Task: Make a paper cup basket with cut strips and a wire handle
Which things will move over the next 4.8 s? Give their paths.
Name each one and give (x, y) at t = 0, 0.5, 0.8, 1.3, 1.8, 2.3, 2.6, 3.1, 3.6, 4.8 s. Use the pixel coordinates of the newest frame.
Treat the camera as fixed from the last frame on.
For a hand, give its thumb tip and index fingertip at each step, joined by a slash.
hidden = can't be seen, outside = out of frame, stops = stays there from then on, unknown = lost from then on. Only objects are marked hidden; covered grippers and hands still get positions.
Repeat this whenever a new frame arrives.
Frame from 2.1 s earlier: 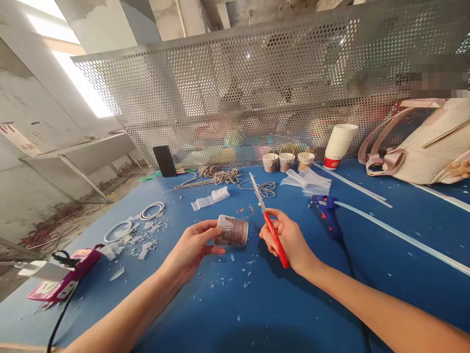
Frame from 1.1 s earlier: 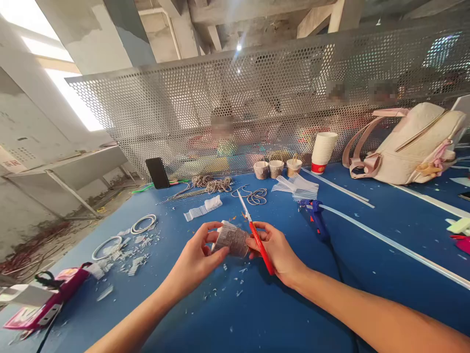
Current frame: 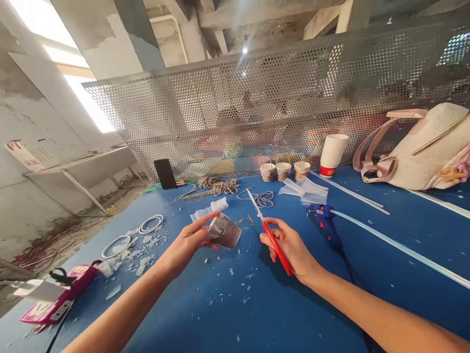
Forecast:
twine-wrapped paper cup basket: (225, 232) (206, 228) (203, 229) (205, 229) (208, 230) (206, 229) (206, 229) (214, 224) (220, 220) (217, 217)
red and yellow handled scissors: (269, 232) (262, 246) (262, 246) (261, 250) (261, 250) (263, 244) (261, 245) (260, 242) (258, 252) (257, 253)
left hand: (213, 231)/(222, 214) (201, 212)/(211, 213) (199, 222)/(204, 225) (194, 226)/(203, 230) (192, 227)/(205, 228) (189, 221)/(194, 223) (194, 223)/(199, 224) (206, 225)/(207, 224) (213, 224)/(209, 227) (208, 229)/(204, 232)
right hand: (258, 233)/(261, 224) (255, 251)/(257, 233) (255, 251)/(258, 234) (256, 255)/(257, 236) (258, 253)/(257, 236) (259, 249)/(258, 233) (258, 249)/(257, 233) (256, 247)/(256, 231) (255, 257)/(250, 234) (257, 257)/(250, 235)

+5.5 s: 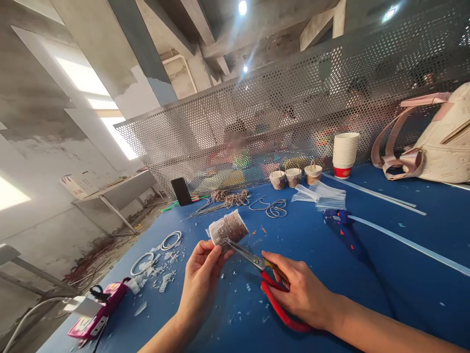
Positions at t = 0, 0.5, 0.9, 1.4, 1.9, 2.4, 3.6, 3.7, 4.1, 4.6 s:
twine-wrapped paper cup basket: (228, 229) (229, 230) (233, 232) (230, 234) (225, 240) (230, 256) (205, 269) (207, 265) stops
red and yellow handled scissors: (269, 274) (271, 272) (270, 274) (278, 256) (296, 254) (293, 266) stops
left hand: (220, 246)/(217, 249) (221, 247)/(219, 249) (224, 247)/(222, 250) (217, 237)/(218, 243) (230, 256)/(224, 239) (219, 280)/(232, 257) (201, 279)/(202, 265) (203, 278)/(205, 264) (191, 282)/(207, 274) (172, 282)/(185, 266)
right hand: (265, 283)/(258, 256) (266, 279)/(260, 254) (264, 284)/(259, 260) (274, 255)/(271, 240) (304, 261)/(285, 242) (230, 276)/(224, 252) (228, 290)/(223, 280) (226, 295)/(215, 272) (223, 308)/(212, 285) (209, 264)/(207, 264)

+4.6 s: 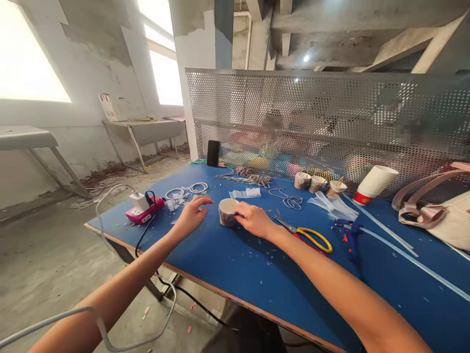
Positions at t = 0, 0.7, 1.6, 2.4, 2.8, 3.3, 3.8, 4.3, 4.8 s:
twine-wrapped paper cup basket: (228, 212) (223, 203) (206, 225) (225, 246) (225, 238) (235, 208) (233, 203) (226, 206) (237, 195)
left hand: (204, 211)/(215, 205) (209, 215)/(210, 206) (205, 234)/(206, 223) (220, 259)/(223, 241) (226, 257)/(215, 236) (207, 245)/(210, 237) (202, 242)/(207, 238) (227, 217)/(222, 198) (223, 215)/(219, 201)
right hand: (235, 212)/(232, 211) (235, 201)/(232, 205) (216, 256)/(206, 234) (246, 281)/(231, 283) (238, 245)/(229, 238) (243, 207)/(234, 204) (239, 201)/(236, 204) (239, 201)/(232, 203) (244, 202)/(236, 202)

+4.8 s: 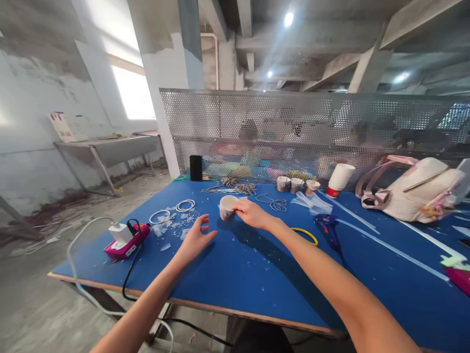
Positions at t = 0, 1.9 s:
twine-wrapped paper cup basket: (228, 208) (259, 185)
left hand: (217, 231)/(210, 217) (255, 187)/(256, 187)
right hand: (236, 214)/(228, 215) (300, 246)/(297, 248)

